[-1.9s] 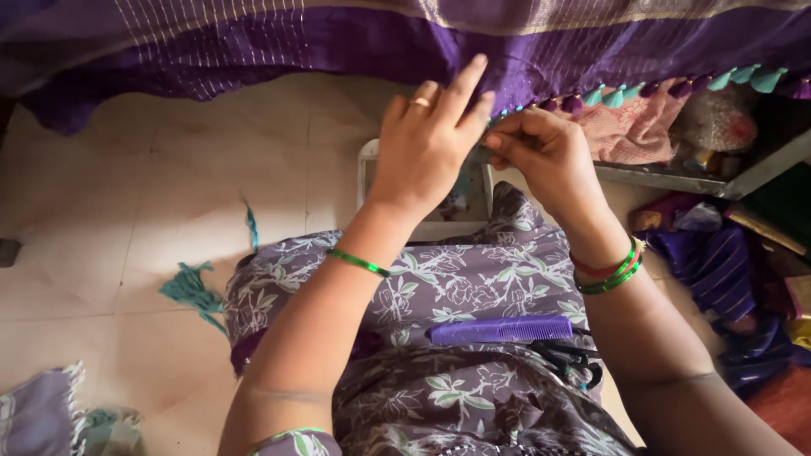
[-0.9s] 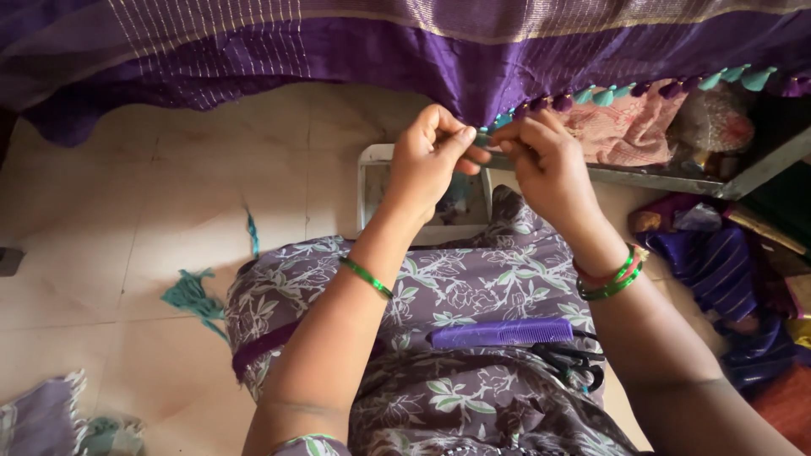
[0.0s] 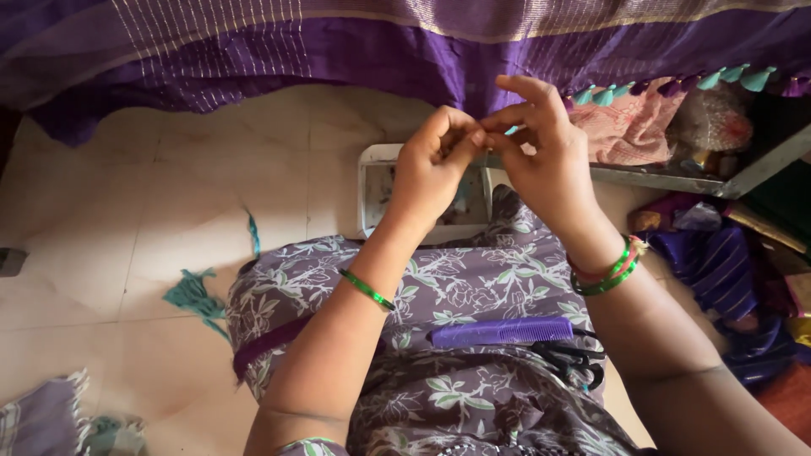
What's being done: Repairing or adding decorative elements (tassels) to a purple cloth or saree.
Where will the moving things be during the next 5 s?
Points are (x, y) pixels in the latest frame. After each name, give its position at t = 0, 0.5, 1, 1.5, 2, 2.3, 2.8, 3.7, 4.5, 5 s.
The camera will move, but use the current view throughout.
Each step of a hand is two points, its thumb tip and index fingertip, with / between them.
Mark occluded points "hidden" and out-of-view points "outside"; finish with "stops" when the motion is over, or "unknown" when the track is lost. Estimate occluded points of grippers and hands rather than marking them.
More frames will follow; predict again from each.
black-handled scissors: (565, 360) (565, 360) (565, 360) (565, 360) (565, 360) (565, 360) (565, 360) (533, 342) (601, 214) (584, 194)
teal tassel: (493, 133) (495, 135) (497, 136) (499, 130) (488, 153) (482, 137) (468, 136) (483, 115) (486, 115) (479, 117)
left hand: (483, 133)/(480, 136) (479, 134)/(468, 128) (498, 141)/(492, 137) (497, 141)/(491, 135) (472, 128)/(464, 135) (475, 162)/(471, 163) (466, 158)/(457, 157) (492, 129)/(487, 133) (472, 120)/(464, 124) (455, 130)/(450, 135)
right hand: (493, 130)/(499, 86) (495, 133)/(488, 125) (529, 133)/(531, 129) (523, 141)/(514, 131) (519, 140)/(527, 137) (495, 175)/(497, 172) (516, 283)/(512, 280) (558, 346)/(551, 331) (624, 281)/(610, 276) (594, 251)/(595, 248)

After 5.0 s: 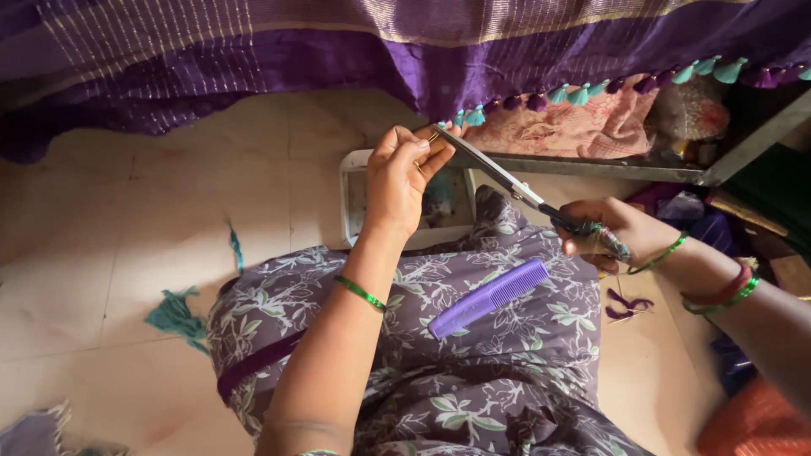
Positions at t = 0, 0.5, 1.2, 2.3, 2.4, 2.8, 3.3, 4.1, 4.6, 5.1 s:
black-handled scissors: (535, 203) (602, 183) (589, 174) (557, 174) (556, 169) (563, 155) (560, 154) (541, 151) (557, 212) (500, 329)
teal tassel: (442, 128) (441, 139) (456, 150) (434, 144) (435, 139) (432, 137) (430, 141) (444, 152) (432, 155) (420, 153)
left hand: (421, 142)/(416, 147) (465, 115)/(459, 133) (484, 130)/(484, 142) (427, 176)/(439, 178) (427, 173)/(438, 179) (420, 167)/(433, 177) (420, 169)/(431, 180) (435, 185)/(441, 187) (417, 189)/(415, 188) (402, 187)/(400, 182)
right hand: (567, 251)/(569, 247) (641, 234)/(629, 217) (626, 228)/(634, 205) (621, 215)/(610, 170) (618, 213)/(614, 168) (610, 196)/(619, 155) (615, 192)/(625, 155) (619, 176)/(603, 139) (589, 222)/(564, 196) (547, 276)/(528, 270)

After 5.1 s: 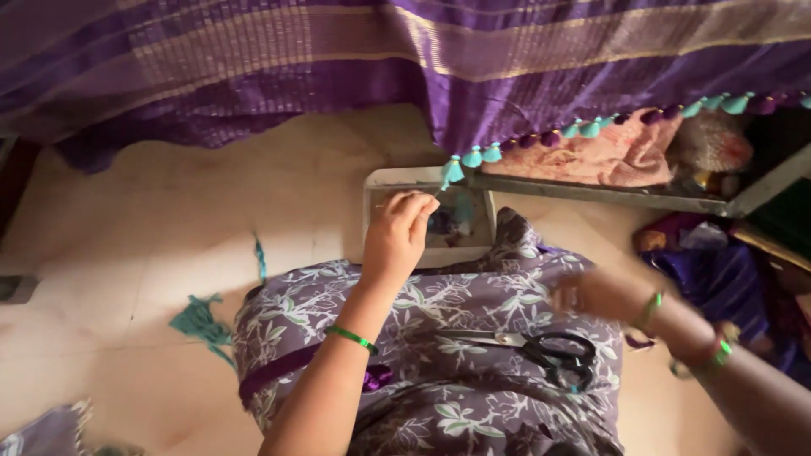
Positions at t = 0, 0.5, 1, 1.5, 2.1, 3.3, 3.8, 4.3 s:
black-handled scissors: (525, 346) (525, 346) (525, 346) (525, 346) (544, 356) (491, 270) (536, 336) (507, 329)
purple plastic comb: hidden hidden (632, 284) (558, 321) (570, 328) stops
teal tassel: (451, 172) (455, 179) (448, 179) (448, 189) (441, 180) (435, 178) (468, 158) (468, 158)
left hand: (432, 205)/(431, 200) (438, 215)/(441, 208) (428, 207)/(440, 195) (424, 208)/(437, 195) (443, 206)/(445, 203) (441, 211)/(447, 209) (438, 232)/(447, 232) (463, 269)/(470, 270)
right hand: (571, 301)/(551, 293) (536, 254)/(534, 257) (552, 266)/(556, 258) (530, 321)/(538, 305) (585, 386)/(575, 360) (498, 321)/(507, 307) (543, 363)/(549, 333) (481, 247)/(482, 245)

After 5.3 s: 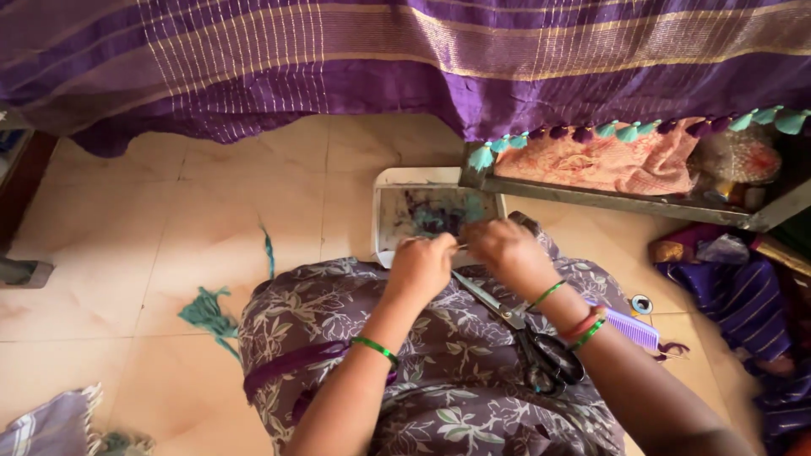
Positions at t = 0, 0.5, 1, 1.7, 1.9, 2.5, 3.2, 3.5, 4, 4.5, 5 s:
black-handled scissors: (521, 328) (521, 328) (542, 320) (545, 335) (540, 334) (525, 332) (638, 275) (631, 222) (590, 185) (575, 178) (597, 229)
teal tassel: (480, 157) (480, 157) (480, 157) (480, 157) (480, 157) (507, 168) (493, 165) (492, 161) stops
left hand: (448, 249)/(452, 249) (481, 246)/(481, 238) (520, 313)/(527, 301) (530, 333)/(532, 316) (526, 311)/(523, 301) (509, 149)/(501, 160) (491, 152)/(479, 153) (491, 166)/(499, 167) (486, 172)/(494, 173) (484, 171)/(493, 173) (464, 193)/(460, 173)
right hand: (479, 247)/(477, 242) (528, 258)/(519, 248) (650, 383)/(650, 384) (630, 299)/(630, 299) (585, 308)/(589, 309) (558, 377)/(557, 350) (645, 329)/(647, 310) (643, 280)/(661, 238) (608, 244)/(634, 200) (600, 236)/(615, 191) (605, 272)/(631, 245)

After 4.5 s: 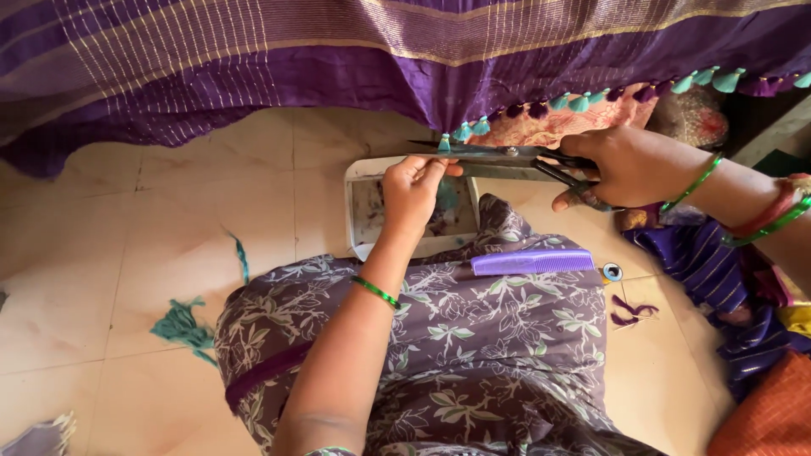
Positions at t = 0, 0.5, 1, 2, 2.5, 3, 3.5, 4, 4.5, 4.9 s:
black-handled scissors: (530, 156) (557, 205) (568, 261) (584, 192) (563, 269) (507, 350) stops
teal tassel: (445, 144) (451, 144) (466, 143) (469, 142) (448, 135) (465, 148) (448, 139) stops
left hand: (443, 158)/(452, 159) (427, 183)/(422, 164) (465, 133)/(457, 141) (469, 144)/(455, 148) (453, 104)/(433, 130) (470, 127)/(462, 141) (443, 223)/(443, 208) (242, 296)/(239, 291) (349, 340)/(352, 331) (410, 314)/(407, 308)
right hand: (560, 211)/(571, 166) (570, 247)/(592, 218) (579, 309)/(580, 277) (599, 244)/(610, 208) (575, 305)/(583, 278) (546, 374)/(522, 346) (534, 310)/(513, 286) (513, 302)/(501, 285) (485, 312)/(474, 297) (458, 317)/(444, 297)

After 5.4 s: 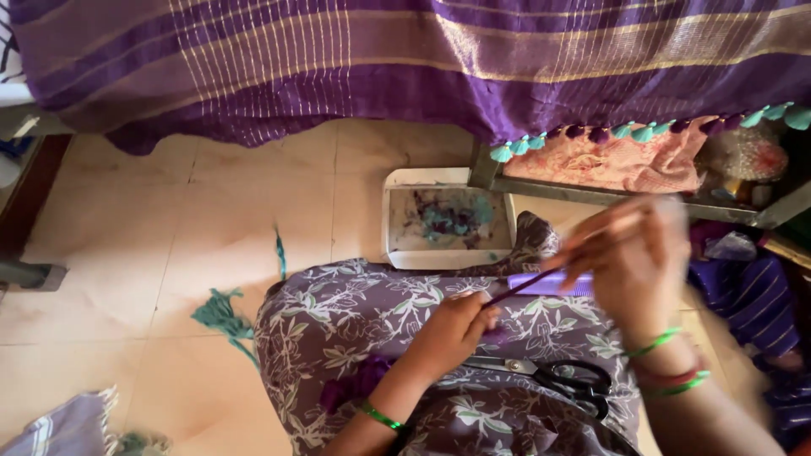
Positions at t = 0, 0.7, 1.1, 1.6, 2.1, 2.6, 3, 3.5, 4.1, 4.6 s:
purple plastic comb: (564, 284) (564, 284) (600, 276) (705, 343) (646, 314) (634, 288) (650, 285) (643, 286) (650, 285) (623, 294)
straight bundle of purple thread: (517, 290) (505, 265) (528, 266) (701, 258) (602, 278) (594, 303) (593, 301) (587, 297) (594, 289) (576, 293)
left hand: (497, 312)/(491, 317) (505, 292)/(507, 275) (509, 270)/(510, 262) (692, 229)/(682, 223) (591, 318)/(594, 318) (559, 317)/(561, 319) (552, 311)/(554, 314) (546, 308)/(547, 309) (542, 305)/(542, 308) (531, 295)/(531, 301)
right hand: (650, 205)/(610, 217) (508, 287)/(503, 274) (543, 286)/(544, 258) (691, 342)/(685, 328) (624, 306)/(631, 276) (649, 303)/(650, 293) (646, 307)/(653, 297) (643, 308)/(644, 301) (654, 303)/(667, 293) (643, 306)/(648, 292)

